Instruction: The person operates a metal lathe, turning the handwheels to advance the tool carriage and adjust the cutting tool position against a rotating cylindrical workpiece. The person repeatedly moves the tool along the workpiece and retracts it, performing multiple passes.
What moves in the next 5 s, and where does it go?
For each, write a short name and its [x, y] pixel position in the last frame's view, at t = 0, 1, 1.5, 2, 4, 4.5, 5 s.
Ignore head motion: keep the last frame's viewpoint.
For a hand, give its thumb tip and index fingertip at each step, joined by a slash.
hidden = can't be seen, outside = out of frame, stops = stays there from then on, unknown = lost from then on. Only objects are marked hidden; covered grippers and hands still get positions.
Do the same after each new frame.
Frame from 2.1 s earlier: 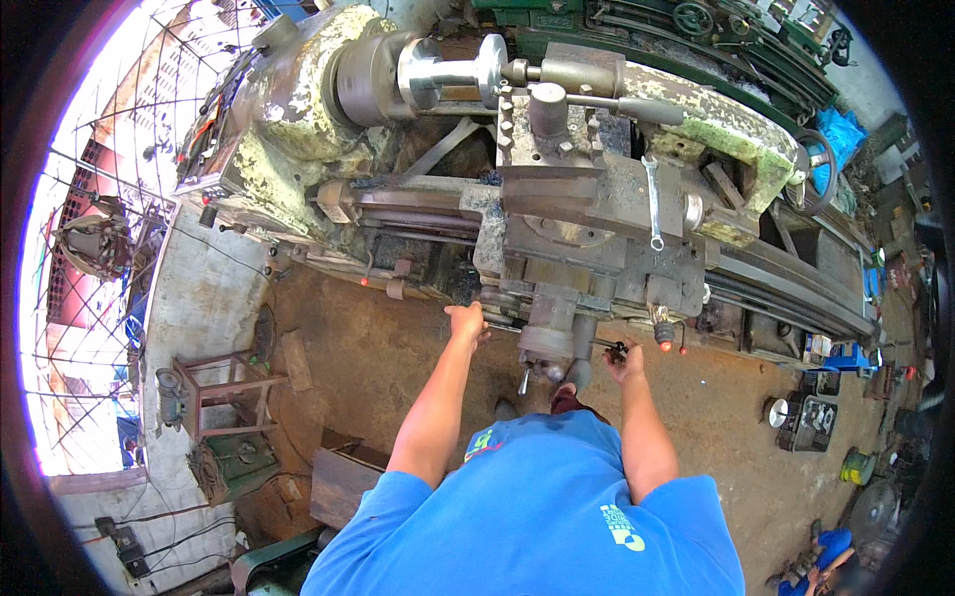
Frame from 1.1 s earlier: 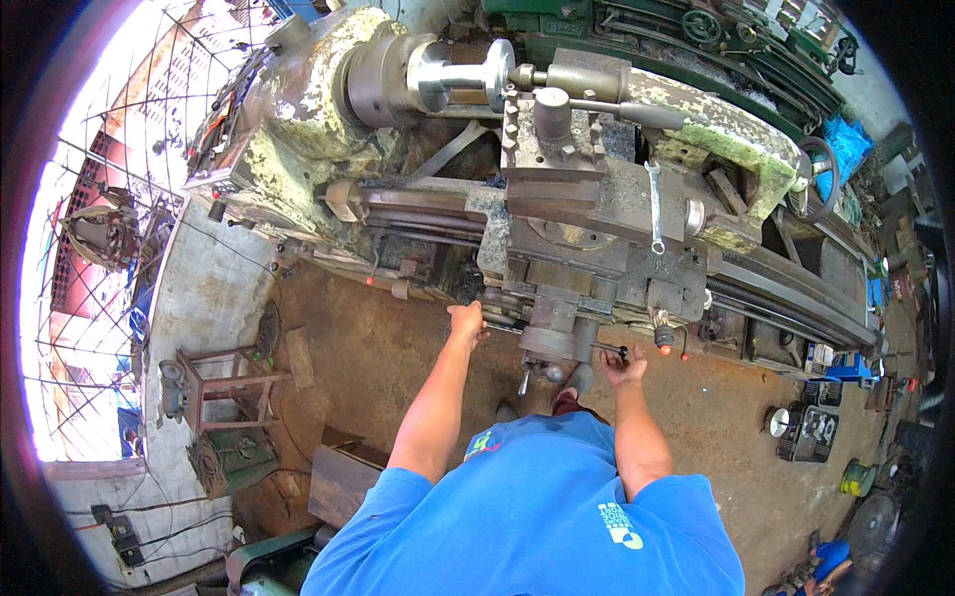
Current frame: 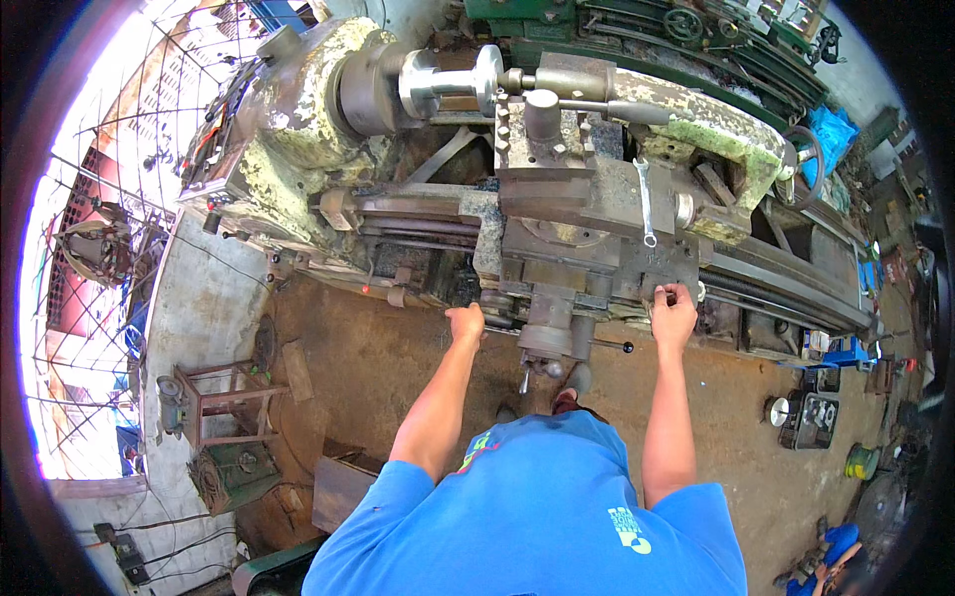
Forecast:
left hand: [475, 303]/[446, 311] [473, 302]/[450, 310] [473, 303]/[459, 310] [472, 302]/[450, 310] [465, 311]/[467, 315] stops
right hand: [662, 288]/[666, 290] [663, 288]/[668, 290] [663, 287]/[667, 290] [664, 288]/[667, 290] [536, 350]/[577, 329] [550, 351]/[571, 328] [572, 357]/[558, 342]

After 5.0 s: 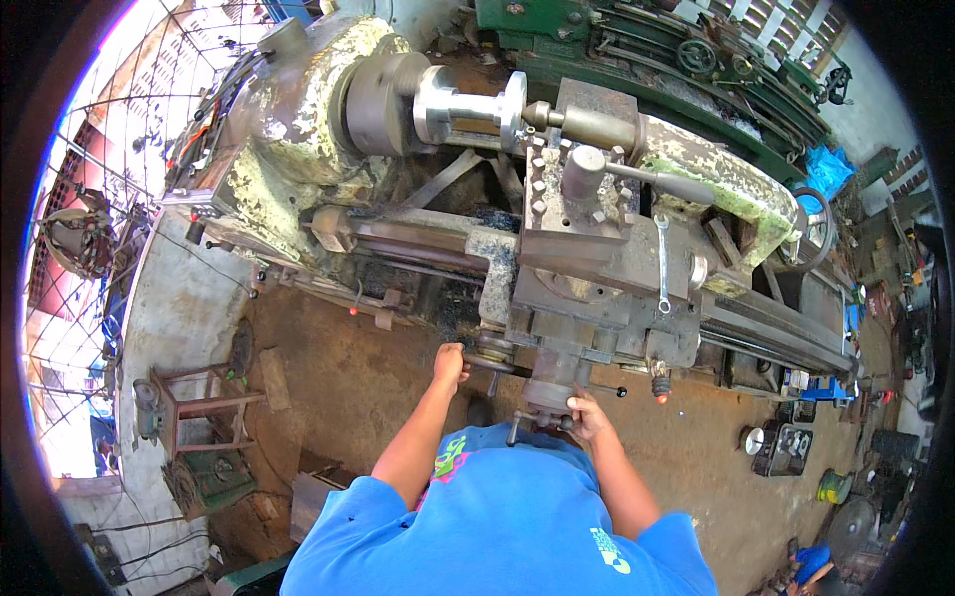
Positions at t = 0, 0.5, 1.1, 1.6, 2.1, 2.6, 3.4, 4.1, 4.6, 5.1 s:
left hand: [459, 343]/[457, 346] [480, 347]/[461, 356] [473, 348]/[457, 352] [473, 348]/[451, 353] [481, 350]/[441, 352] [485, 351]/[450, 346] [480, 343]/[440, 342] [503, 359]/[446, 346] unknown
right hand: [569, 405]/[554, 385] [570, 393]/[561, 380] [618, 385]/[612, 394] [619, 381]/[616, 388] [679, 348]/[678, 348] [664, 342]/[670, 341] [659, 336]/[664, 336] [656, 337]/[662, 337] [663, 336]/[666, 335] [667, 338]/[669, 336]

